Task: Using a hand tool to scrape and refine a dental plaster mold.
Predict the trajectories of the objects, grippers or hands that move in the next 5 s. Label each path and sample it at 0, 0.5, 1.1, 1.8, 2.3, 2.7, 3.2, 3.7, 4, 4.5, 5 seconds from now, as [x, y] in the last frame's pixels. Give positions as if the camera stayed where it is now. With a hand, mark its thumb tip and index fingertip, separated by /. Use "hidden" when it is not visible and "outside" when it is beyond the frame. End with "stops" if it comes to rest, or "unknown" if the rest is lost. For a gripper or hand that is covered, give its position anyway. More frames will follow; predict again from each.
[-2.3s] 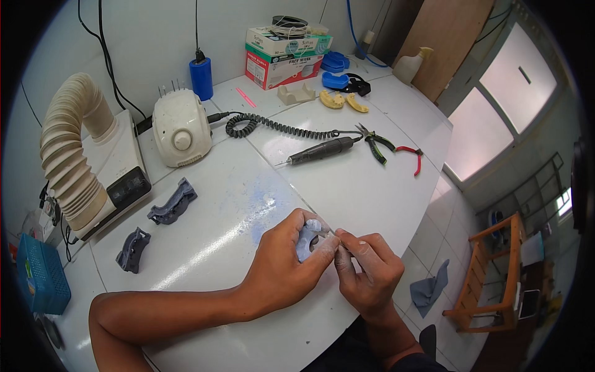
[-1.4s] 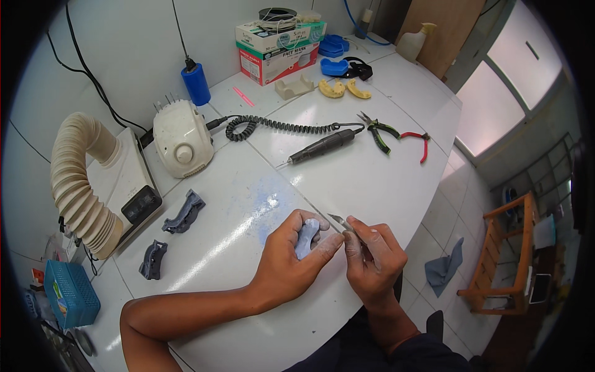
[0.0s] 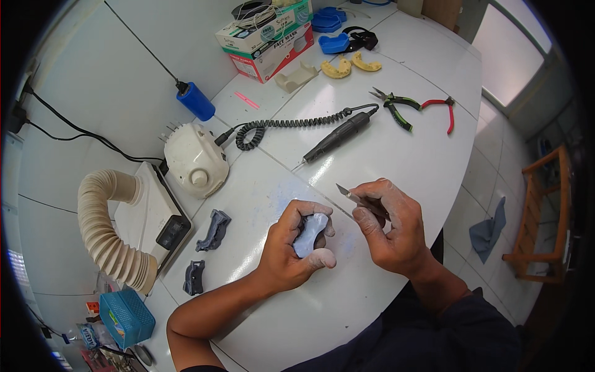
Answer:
light blue dental plaster mold: [310, 235] [319, 242] [319, 240] [323, 236] [319, 236] [321, 235] [327, 229] [325, 228] [322, 234] stops
small metal scraping knife: [361, 201] [353, 221] [366, 212] [377, 232] [373, 231] [373, 230] [389, 225] [384, 231] [371, 234] [360, 234] [359, 233]
left hand: [341, 262]/[327, 212] [348, 278]/[325, 223] [346, 277]/[330, 217] [348, 265]/[340, 209] [351, 270]/[335, 207] [353, 267]/[333, 201] [348, 262]/[324, 204] [347, 265]/[327, 201] [349, 275]/[328, 209] [350, 278]/[328, 212] [350, 276]/[327, 215]
right hand: [356, 212]/[357, 196] [334, 237]/[341, 222] [356, 221]/[352, 206] [376, 235]/[372, 218] [377, 235]/[371, 220] [376, 234]/[371, 220] [380, 230]/[378, 212] [383, 230]/[379, 217] [369, 240]/[371, 221] [368, 243]/[359, 222] [365, 244]/[358, 221]

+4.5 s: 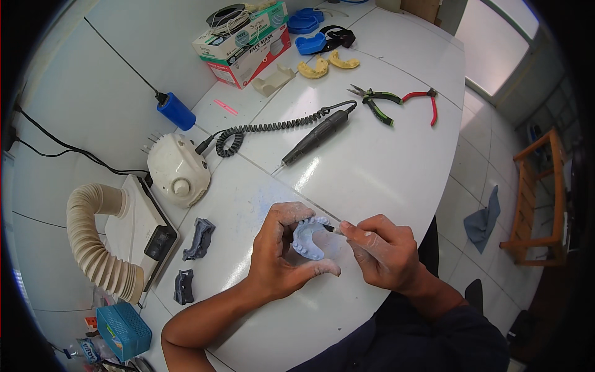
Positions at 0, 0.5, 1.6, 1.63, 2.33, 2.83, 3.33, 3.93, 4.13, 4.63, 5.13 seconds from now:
small metal scraping knife: [345, 234] [343, 233] [340, 235] [340, 235] [340, 236] [340, 237] [349, 233] [338, 238] [339, 240] stops
right hand: [354, 243]/[342, 222] [352, 244]/[342, 221] [351, 247]/[340, 225] [351, 247]/[340, 225] [351, 247]/[338, 226] [353, 247]/[339, 226] [360, 241]/[347, 221] [351, 251]/[341, 230] [351, 255]/[338, 233] [351, 254]/[338, 238] [351, 253]/[338, 239]

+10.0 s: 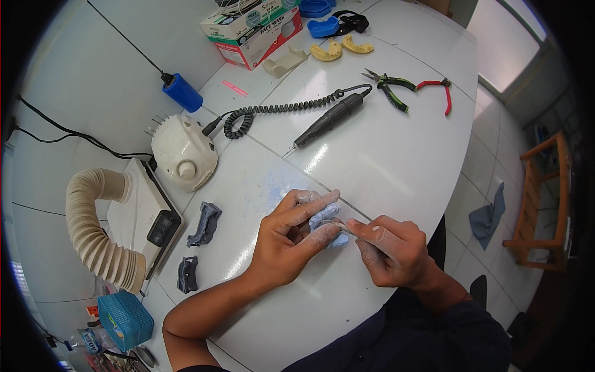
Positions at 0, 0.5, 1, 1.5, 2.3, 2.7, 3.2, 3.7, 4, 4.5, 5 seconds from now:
small metal scraping knife: [347, 229] [347, 229] [347, 228] [347, 216] [348, 216] [348, 217] [349, 214] [348, 216] [343, 220] [342, 221] [348, 216]
left hand: [334, 230]/[337, 195] [333, 232]/[335, 195] [334, 231]/[338, 196] [336, 230]/[334, 184] [338, 236]/[330, 181] [339, 236]/[331, 181] [337, 231]/[326, 179] [335, 232]/[330, 184] [327, 221]/[326, 193] [327, 220]/[324, 195] [322, 216]/[327, 191]
right hand: [366, 243]/[350, 219] [366, 244]/[350, 219] [367, 243]/[349, 218] [367, 234]/[353, 208] [364, 234]/[351, 209] [364, 234]/[351, 210] [367, 233]/[355, 208] [364, 233]/[353, 209] [362, 237]/[348, 214] [363, 238]/[348, 214] [364, 235]/[351, 210]

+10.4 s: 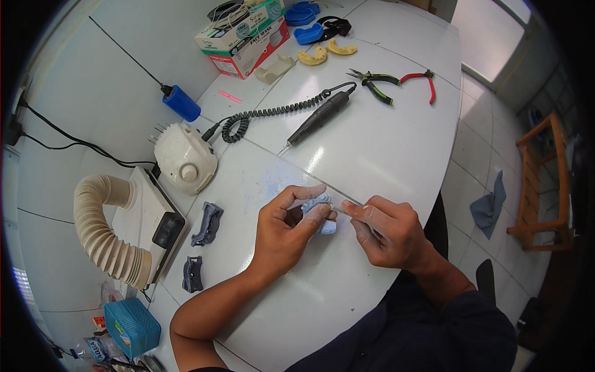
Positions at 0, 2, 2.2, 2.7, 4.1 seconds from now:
light blue dental plaster mold: [318, 207] [256, 156] [256, 157] [269, 160] [279, 188]
small metal scraping knife: [342, 210] [304, 118] [309, 107] [302, 133] [318, 177]
left hand: [323, 209]/[323, 191] [255, 166]/[247, 141] [253, 165]/[248, 142] [272, 169]/[262, 147] [290, 183]/[285, 172]
right hand: [362, 226]/[346, 202] [309, 122]/[293, 114] [309, 113]/[296, 107] [305, 133]/[299, 126] [330, 186]/[317, 175]

